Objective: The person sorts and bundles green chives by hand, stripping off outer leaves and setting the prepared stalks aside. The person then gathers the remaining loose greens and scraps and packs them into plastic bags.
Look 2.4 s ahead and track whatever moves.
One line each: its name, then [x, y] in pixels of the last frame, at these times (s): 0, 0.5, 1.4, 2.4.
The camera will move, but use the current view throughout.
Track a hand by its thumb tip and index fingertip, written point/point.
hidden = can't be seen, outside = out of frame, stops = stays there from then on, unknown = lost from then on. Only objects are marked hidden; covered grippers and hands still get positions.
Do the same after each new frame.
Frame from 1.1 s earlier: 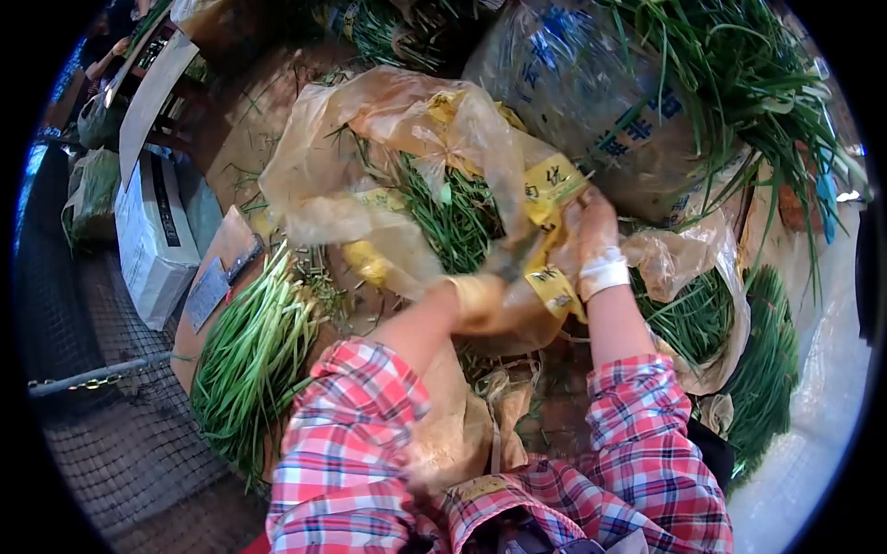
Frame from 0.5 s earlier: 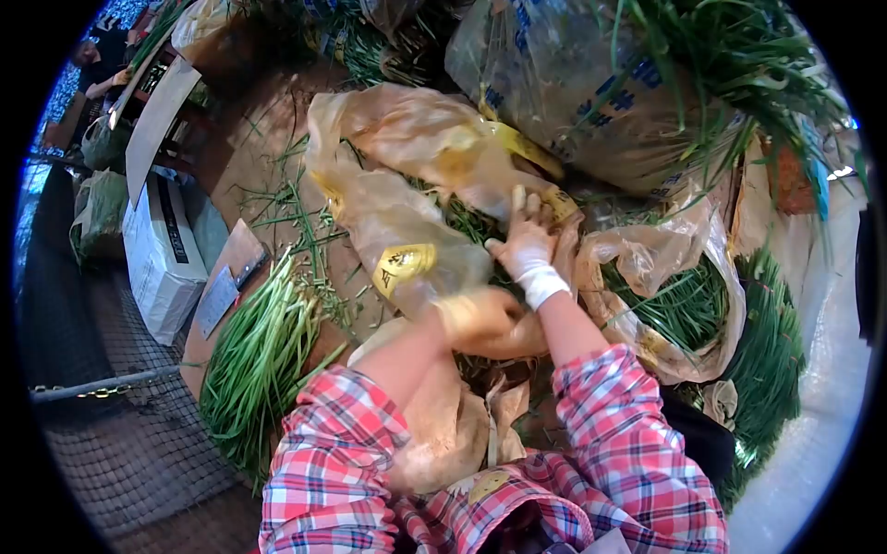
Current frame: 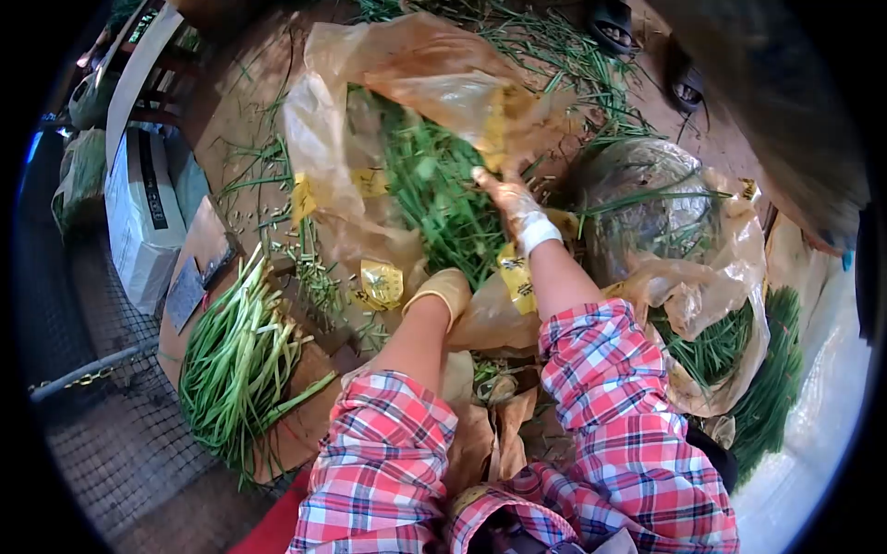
translucent orange plastic bag with yellow tape, holding green scraps: [423, 187] [556, 240] hidden hidden
left hand: [455, 310]/[453, 300] [510, 303]/[503, 299] outside/[572, 535] [698, 449]/[763, 391]
right hand: [472, 173]/[503, 160] [527, 202]/[553, 166] [543, 442]/[551, 416] [669, 414]/[702, 373]

